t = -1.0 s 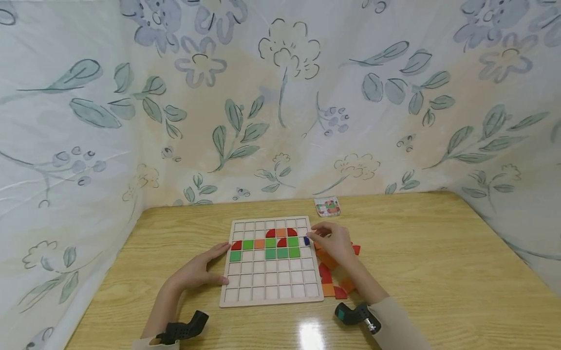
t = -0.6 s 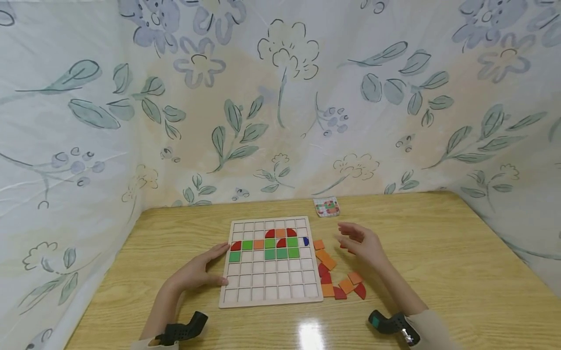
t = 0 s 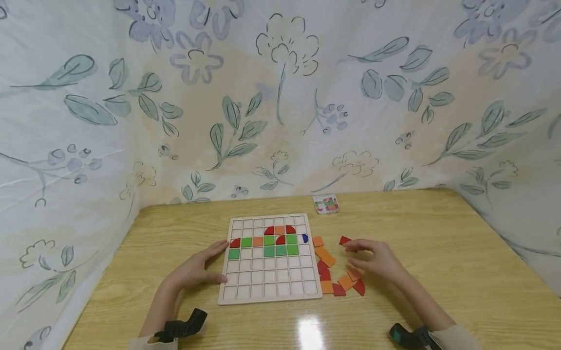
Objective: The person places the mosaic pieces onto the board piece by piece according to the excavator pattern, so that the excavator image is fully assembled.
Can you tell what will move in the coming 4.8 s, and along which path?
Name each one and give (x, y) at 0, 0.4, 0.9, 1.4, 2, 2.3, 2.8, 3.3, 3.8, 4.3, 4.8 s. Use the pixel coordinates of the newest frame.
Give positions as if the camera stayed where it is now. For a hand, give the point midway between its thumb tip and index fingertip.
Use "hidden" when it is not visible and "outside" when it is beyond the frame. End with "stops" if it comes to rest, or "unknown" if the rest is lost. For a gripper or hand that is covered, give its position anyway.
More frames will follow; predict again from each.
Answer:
orange square tile: (354, 275) (354, 275) (354, 275) (355, 275) (350, 267) (324, 259) (303, 249) stops
right hand: (348, 255) (348, 269) (352, 277) (357, 279) (350, 268) (326, 262) (307, 253) (305, 255) (304, 257) (318, 250) (322, 267)

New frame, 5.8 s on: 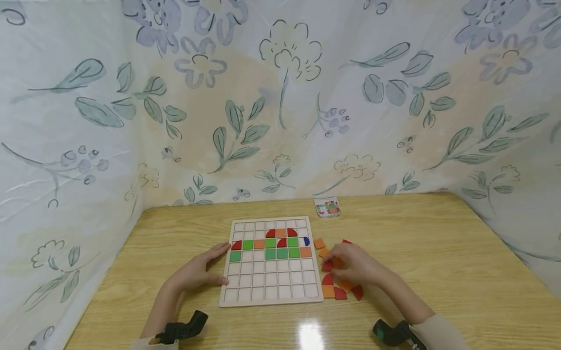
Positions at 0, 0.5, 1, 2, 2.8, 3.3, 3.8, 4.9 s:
red quarter-circle tile: (327, 266) (297, 263) (272, 265) (270, 268) (270, 262) stops
red quarter-circle tile: (327, 280) (327, 280) (327, 280) (327, 280) (327, 280) (327, 280) (327, 279) (310, 269)
right hand: (329, 269) (299, 269) (274, 269) (272, 271) (283, 259) (330, 268) (329, 282) (314, 272)

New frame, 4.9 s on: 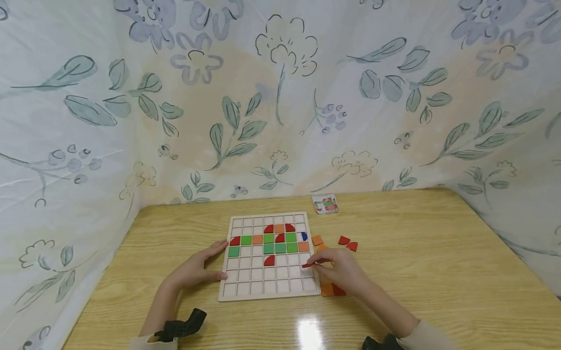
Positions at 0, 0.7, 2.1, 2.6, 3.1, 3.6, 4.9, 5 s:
red quarter-circle tile: (307, 265) (265, 274) (267, 267) stops
right hand: (311, 268) (269, 280) (264, 269) (263, 267) (264, 265) (306, 241) (314, 236) (314, 236)

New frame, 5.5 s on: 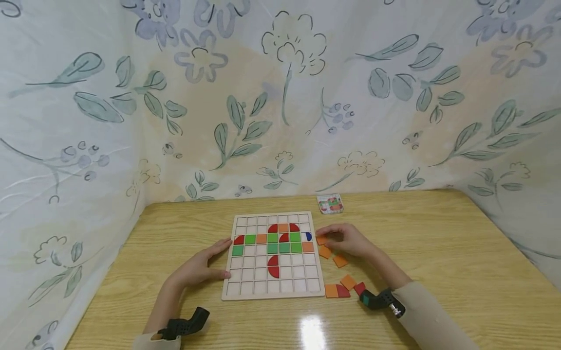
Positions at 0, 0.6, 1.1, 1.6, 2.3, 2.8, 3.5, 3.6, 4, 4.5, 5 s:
orange square tile: (322, 240) (322, 234) (290, 242) (247, 261) (236, 263) stops
right hand: (323, 240) (323, 233) (290, 242) (246, 263) (234, 269) (234, 268) (255, 259) (265, 259) (305, 252) (345, 240) (354, 244)

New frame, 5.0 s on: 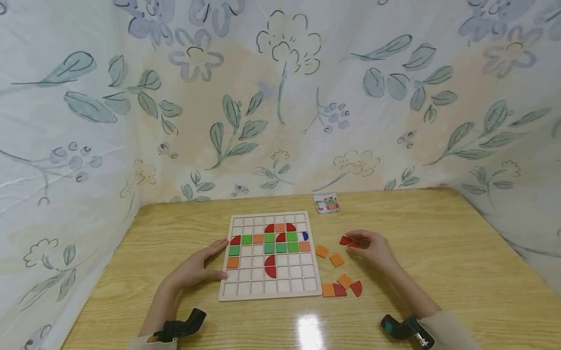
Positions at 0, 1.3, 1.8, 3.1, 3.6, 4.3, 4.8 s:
red quarter-circle tile: (345, 240) (345, 241) (343, 241) (258, 263) (236, 274) (239, 273) (243, 274)
right hand: (349, 242) (349, 243) (342, 242) (257, 268) (233, 277) (236, 278) (240, 278)

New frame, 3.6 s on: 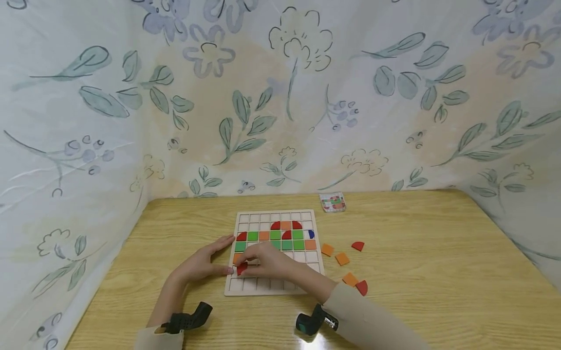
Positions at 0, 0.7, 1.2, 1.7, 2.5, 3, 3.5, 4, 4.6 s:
right hand: (239, 272) (242, 273) (246, 274) (247, 273) (268, 260) (333, 262) (342, 287) (342, 288) (338, 281)

